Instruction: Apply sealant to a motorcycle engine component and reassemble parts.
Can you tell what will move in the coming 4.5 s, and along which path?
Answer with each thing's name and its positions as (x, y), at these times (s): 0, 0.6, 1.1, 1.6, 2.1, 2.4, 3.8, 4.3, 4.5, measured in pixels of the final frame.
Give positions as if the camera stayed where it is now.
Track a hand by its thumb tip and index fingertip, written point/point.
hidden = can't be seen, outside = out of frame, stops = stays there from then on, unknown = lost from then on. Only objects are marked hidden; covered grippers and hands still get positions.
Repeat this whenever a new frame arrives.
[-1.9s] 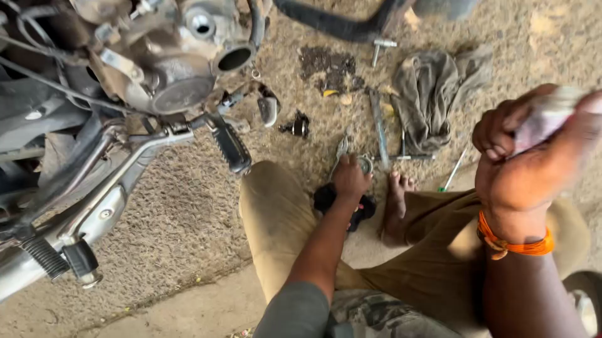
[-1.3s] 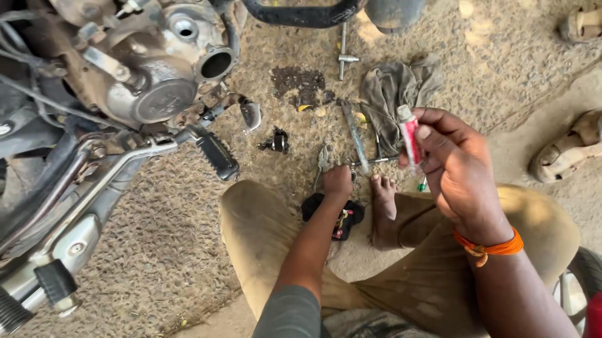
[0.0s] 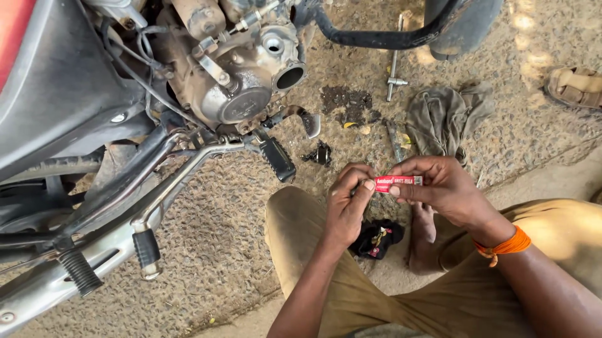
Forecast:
red and white sealant tube: (396, 184) (394, 179) (374, 188) (383, 190) (385, 191) (396, 185) (392, 188) (387, 206) (393, 207)
left hand: (371, 182)/(373, 186) (369, 178)/(367, 180) (357, 178)/(369, 183) (370, 189)/(365, 187) (361, 181)/(362, 198) (344, 172)/(353, 191) (345, 180)/(363, 176) (344, 180)/(363, 179) (344, 179)/(366, 175)
right hand: (396, 192)/(392, 180) (397, 182)/(393, 174) (392, 203)/(388, 197) (399, 190)/(388, 185) (398, 184)/(391, 197) (402, 188)/(387, 176) (383, 194)/(386, 183) (376, 206)/(383, 193) (386, 205)/(391, 199)

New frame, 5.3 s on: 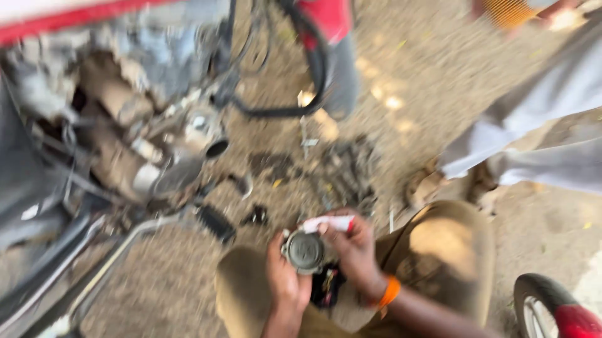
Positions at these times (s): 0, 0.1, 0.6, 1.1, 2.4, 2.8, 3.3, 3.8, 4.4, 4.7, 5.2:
red and white sealant tube: (328, 224) (329, 226) (351, 224) (358, 213) (326, 239) (320, 247) (320, 266) (318, 280) (307, 278) (313, 284) (319, 215)
round metal oil filter cover: (304, 251) (309, 251) (319, 250) (305, 245) (288, 261) (281, 260) (276, 258) (275, 259) (286, 260) (284, 260) (283, 268)
left hand: (276, 237)/(289, 231) (282, 238)/(295, 233) (285, 235)/(304, 222) (268, 230)/(300, 208) (255, 251)/(297, 235) (249, 250)/(284, 235) (243, 253)/(275, 233) (244, 255)/(270, 236) (262, 253)/(279, 236) (255, 250)/(277, 235) (254, 251)/(299, 247)
right hand: (322, 229)/(323, 221) (322, 228)/(322, 223) (343, 221)/(344, 214) (355, 216)/(359, 206) (318, 237)/(324, 228) (311, 245)/(317, 236) (312, 261)/(316, 254) (307, 274)/(316, 267) (298, 275)/(305, 266) (300, 276)/(310, 273) (332, 214)/(326, 207)

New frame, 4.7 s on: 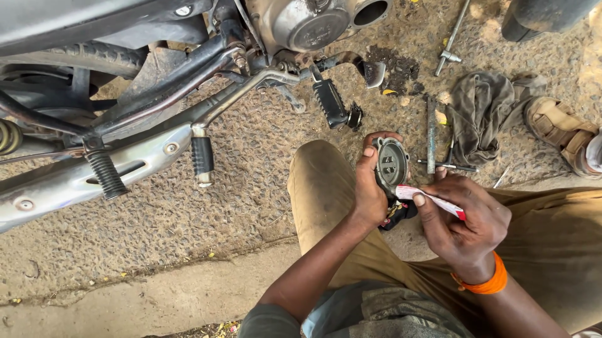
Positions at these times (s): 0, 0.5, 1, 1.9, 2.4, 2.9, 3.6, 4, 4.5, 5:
red and white sealant tube: (431, 200) (466, 137) (409, 151) (404, 169) (405, 171) (405, 171) (408, 171) (414, 178) (416, 173) (412, 165)
round metal oil filter cover: (391, 166) (393, 173) (384, 175) (368, 184) (366, 185) (368, 184) (375, 185) (383, 188) (385, 181) (369, 172)
small white tube cap: hidden hidden hidden hidden (424, 152) (418, 164) (420, 165) (423, 174) (427, 165) (431, 157)
left hand: (369, 143)/(393, 140) (368, 143)/(422, 160) (365, 151)/(405, 162) (359, 154)/(392, 172) (354, 154)/(391, 182) (359, 151)/(394, 180) (368, 154)/(398, 177) (376, 159)/(406, 179) (378, 151)/(409, 170) (358, 147)/(389, 151)
right hand: (420, 187)/(433, 189) (485, 141)/(481, 131) (422, 166)/(437, 154) (438, 150)/(432, 141) (431, 159)/(424, 151) (430, 170)/(421, 157) (430, 170)/(419, 163) (424, 161)/(431, 187) (423, 159)/(430, 171) (436, 165)/(430, 155)

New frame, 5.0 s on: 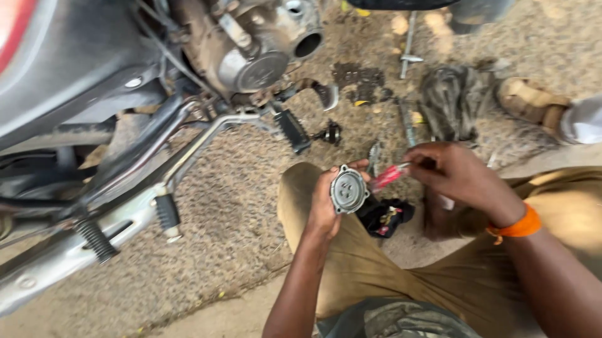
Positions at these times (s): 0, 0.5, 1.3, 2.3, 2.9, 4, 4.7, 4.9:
round metal oil filter cover: (348, 191) (354, 186) (366, 186) (353, 178) (348, 174) (368, 179) (366, 181) (362, 177)
left hand: (333, 168)/(364, 167) (325, 163)/(367, 165) (341, 160)/(379, 173) (323, 163)/(362, 155) (317, 162)/(352, 148) (336, 165)/(372, 152) (330, 163)/(358, 158) (326, 160)/(356, 154)
right hand: (409, 175)/(403, 165) (400, 182)/(385, 160) (421, 185)/(395, 142) (391, 214)/(374, 187) (395, 195)/(378, 182) (374, 205)/(380, 178) (376, 208)/(391, 167) (399, 196)/(395, 166)

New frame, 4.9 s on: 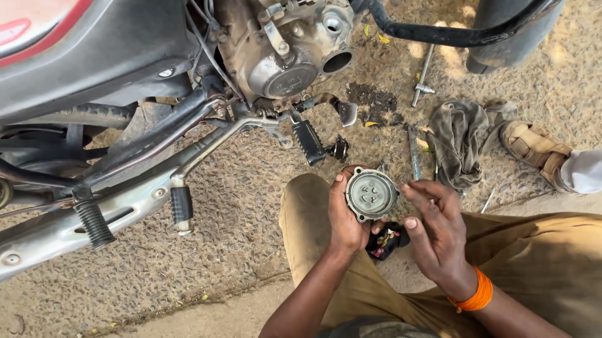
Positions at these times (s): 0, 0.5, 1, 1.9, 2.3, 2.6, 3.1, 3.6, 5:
round metal oil filter cover: (371, 194) (379, 198) (383, 197) (392, 208) (390, 202) (395, 198) (394, 193) (399, 192) (388, 185)
left hand: (337, 174)/(366, 172) (347, 176)/(376, 176) (347, 170)/(381, 175) (348, 171)/(398, 192) (344, 167)/(397, 184) (350, 166)/(396, 176) (374, 175)/(392, 167) (375, 174)/(399, 169) (366, 169)/(387, 163)
right hand: (408, 217)/(407, 187) (411, 211)/(404, 186) (414, 219)/(413, 197) (426, 218)/(413, 193) (440, 218)/(420, 189) (447, 201)/(434, 172) (404, 210)/(412, 169) (403, 210)/(388, 187) (388, 232)/(386, 205)

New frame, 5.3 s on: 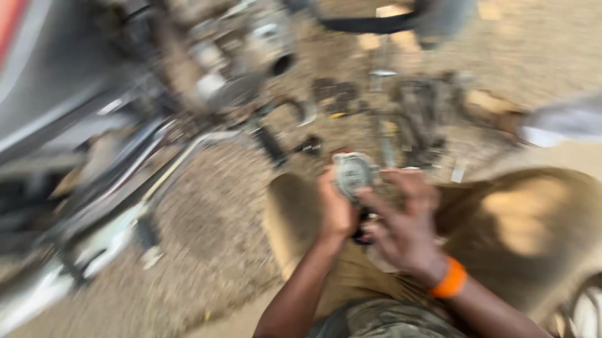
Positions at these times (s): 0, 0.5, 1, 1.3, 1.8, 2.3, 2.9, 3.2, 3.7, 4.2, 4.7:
round metal oil filter cover: (356, 176) (384, 171) (396, 164) (387, 162) (385, 158) (384, 157) (383, 157) (383, 159) (377, 157) (372, 162) (375, 172)
left hand: (360, 180)/(353, 163) (357, 150)/(399, 148) (362, 150)/(396, 130) (351, 150)/(382, 131) (350, 153)/(371, 128) (350, 158)/(369, 134) (351, 158)/(371, 134) (349, 157)/(369, 135) (340, 154)/(362, 133) (336, 160)/(359, 135) (340, 166)/(363, 138)
right hand: (364, 225)/(361, 195) outside (446, 178)/(436, 151) (424, 189)/(418, 159) (410, 199)/(415, 166) (396, 213)/(387, 184) (409, 207)/(395, 184) (409, 200)/(392, 181) (411, 203)/(407, 175) (395, 206)/(383, 181) (389, 200)/(396, 160)

